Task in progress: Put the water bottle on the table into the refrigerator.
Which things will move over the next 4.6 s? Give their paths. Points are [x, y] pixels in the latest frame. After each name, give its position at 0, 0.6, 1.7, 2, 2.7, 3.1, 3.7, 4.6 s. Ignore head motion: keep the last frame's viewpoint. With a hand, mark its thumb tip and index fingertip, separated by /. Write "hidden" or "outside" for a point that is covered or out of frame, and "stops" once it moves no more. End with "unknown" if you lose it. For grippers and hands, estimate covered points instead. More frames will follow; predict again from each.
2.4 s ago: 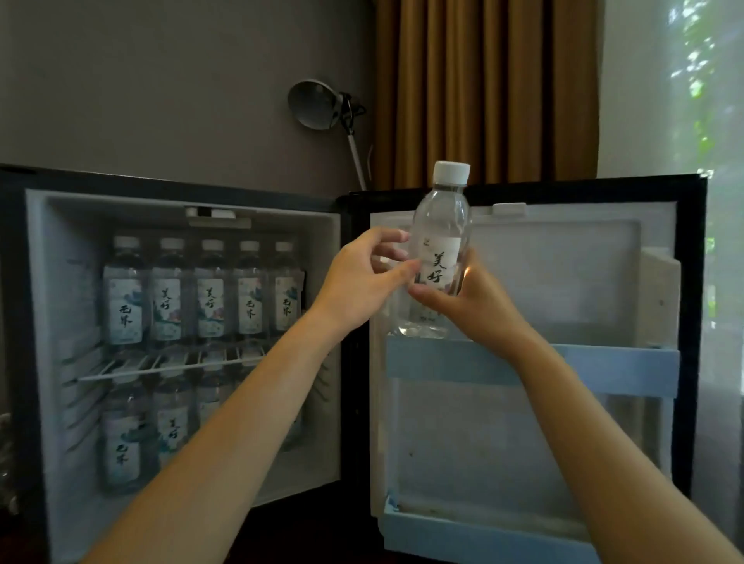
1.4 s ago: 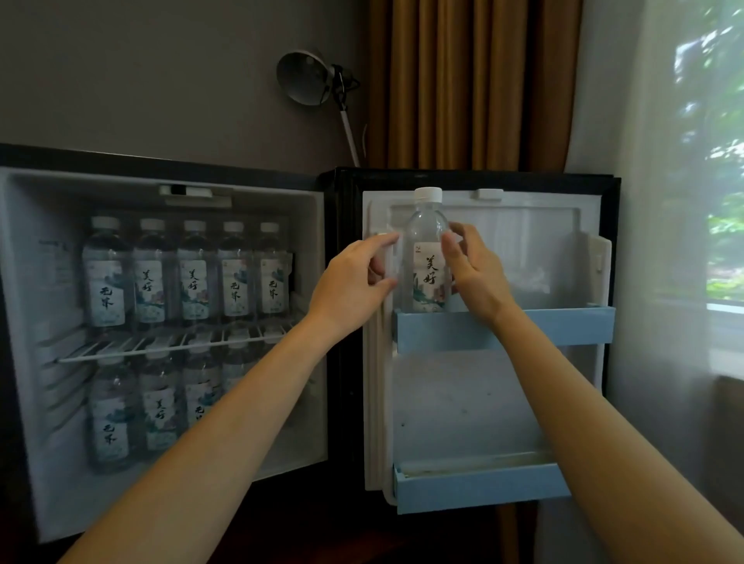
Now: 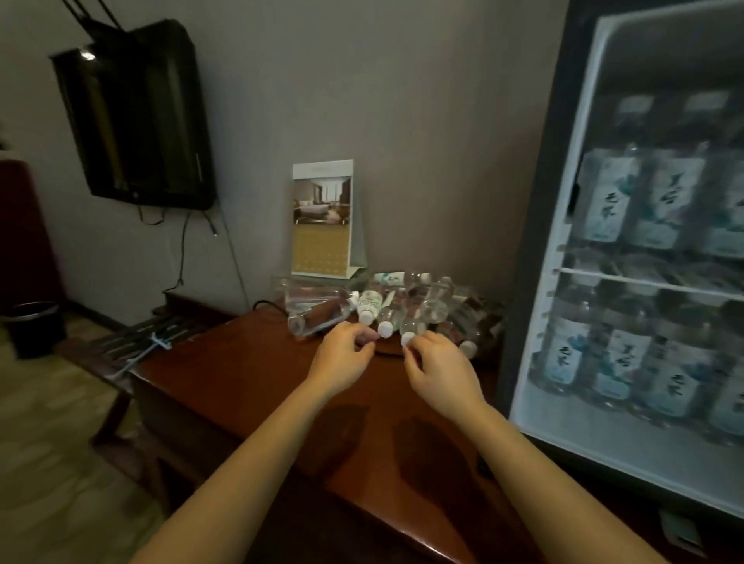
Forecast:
clear water bottle with white cap: [321, 316] [330, 309] [377, 306] [462, 285] outside hidden hidden hidden
left hand: [372, 342]/[379, 337] [326, 325]/[312, 302] [364, 319]/[377, 305] [447, 310]/[452, 266] outside unknown
right hand: [405, 343]/[406, 353] [372, 352]/[377, 350] [380, 309]/[390, 282] [464, 295]/[465, 254] outside unknown

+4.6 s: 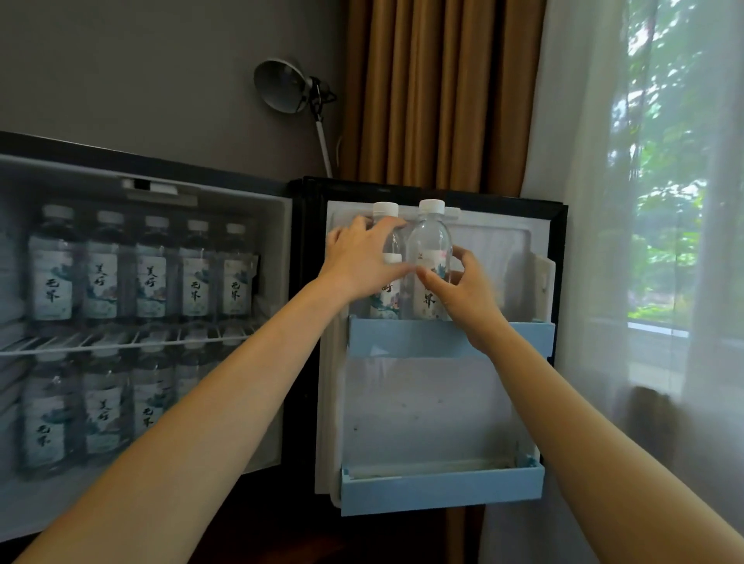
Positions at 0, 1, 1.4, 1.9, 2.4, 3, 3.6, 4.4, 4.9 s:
left hand: [416, 259]/[403, 214] [374, 256]/[386, 242] [263, 275]/[280, 274] outside outside outside outside outside outside
right hand: [419, 265]/[439, 246] [456, 253]/[445, 260] [329, 256]/[318, 260] [50, 366]/[42, 381] outside outside outside outside outside

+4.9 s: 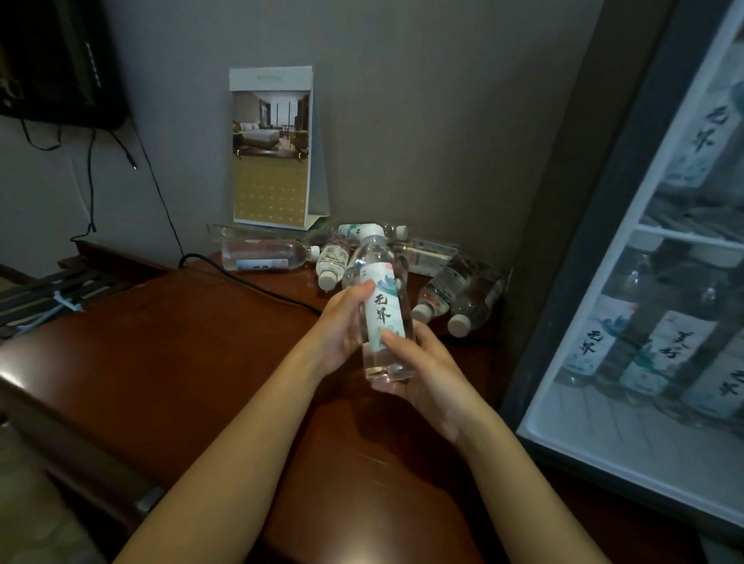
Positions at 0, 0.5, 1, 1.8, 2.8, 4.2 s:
clear water bottle with white cap: [382, 306] [387, 330] [580, 390] hidden hidden hidden
left hand: [377, 287]/[394, 290] [385, 312]/[383, 283] [545, 356]/[525, 278] unknown
right hand: [377, 336]/[379, 318] [362, 380]/[375, 327] [554, 515]/[565, 366] unknown

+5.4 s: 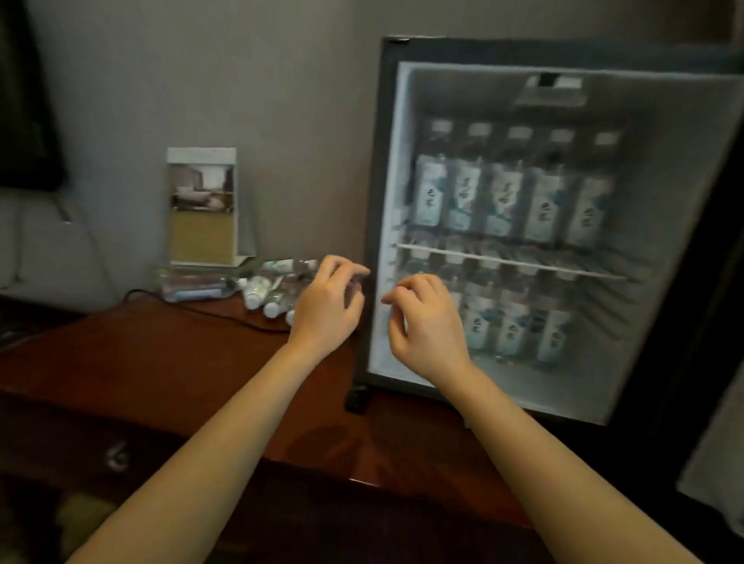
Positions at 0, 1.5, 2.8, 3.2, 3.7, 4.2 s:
clear water bottle with white cap: [200, 286] [201, 282] [476, 288] outside hidden hidden
left hand: [354, 286]/[365, 274] [187, 295]/[180, 275] [463, 274]/[491, 296] outside unknown
right hand: [399, 308]/[394, 307] [246, 304]/[247, 292] [490, 251]/[490, 239] outside unknown

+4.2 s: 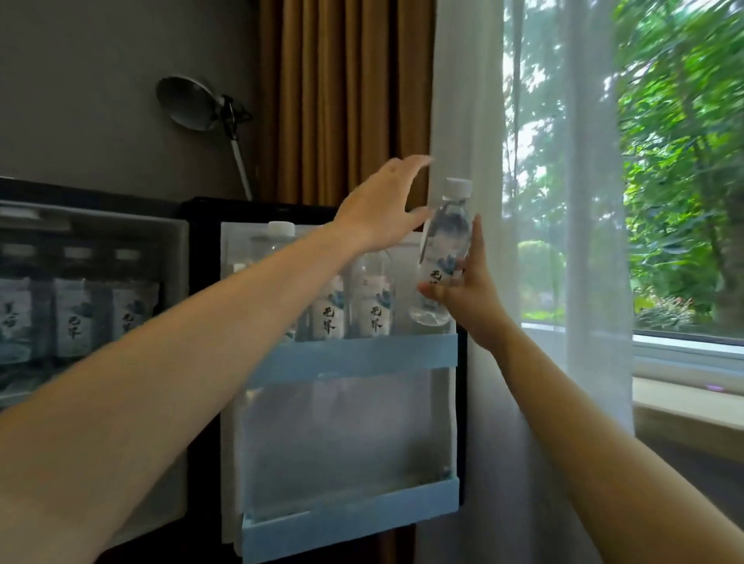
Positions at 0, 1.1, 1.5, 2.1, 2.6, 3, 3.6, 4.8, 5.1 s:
clear water bottle with white cap: [443, 254] [417, 288] stops
left hand: [435, 205]/[429, 153] [408, 228]/[417, 223] [395, 236]/[414, 219] [309, 279]/[312, 268] outside outside outside outside outside
right hand: [419, 285]/[469, 215] [385, 312]/[441, 249] [397, 302]/[441, 252] [322, 331]/[316, 324] [25, 433]/outside outside outside outside outside

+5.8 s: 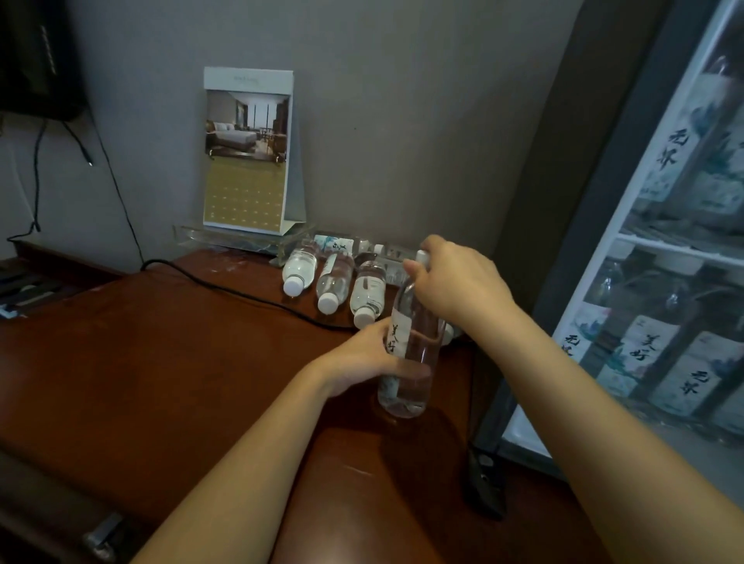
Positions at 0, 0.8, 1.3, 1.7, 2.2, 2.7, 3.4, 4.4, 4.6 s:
clear water bottle with white cap: [412, 341] [434, 424] outside outside hidden hidden hidden hidden hidden
left hand: [425, 376]/[429, 339] [456, 484]/[444, 396] outside unknown
right hand: [406, 264]/[418, 254] [447, 354]/[447, 286] outside unknown

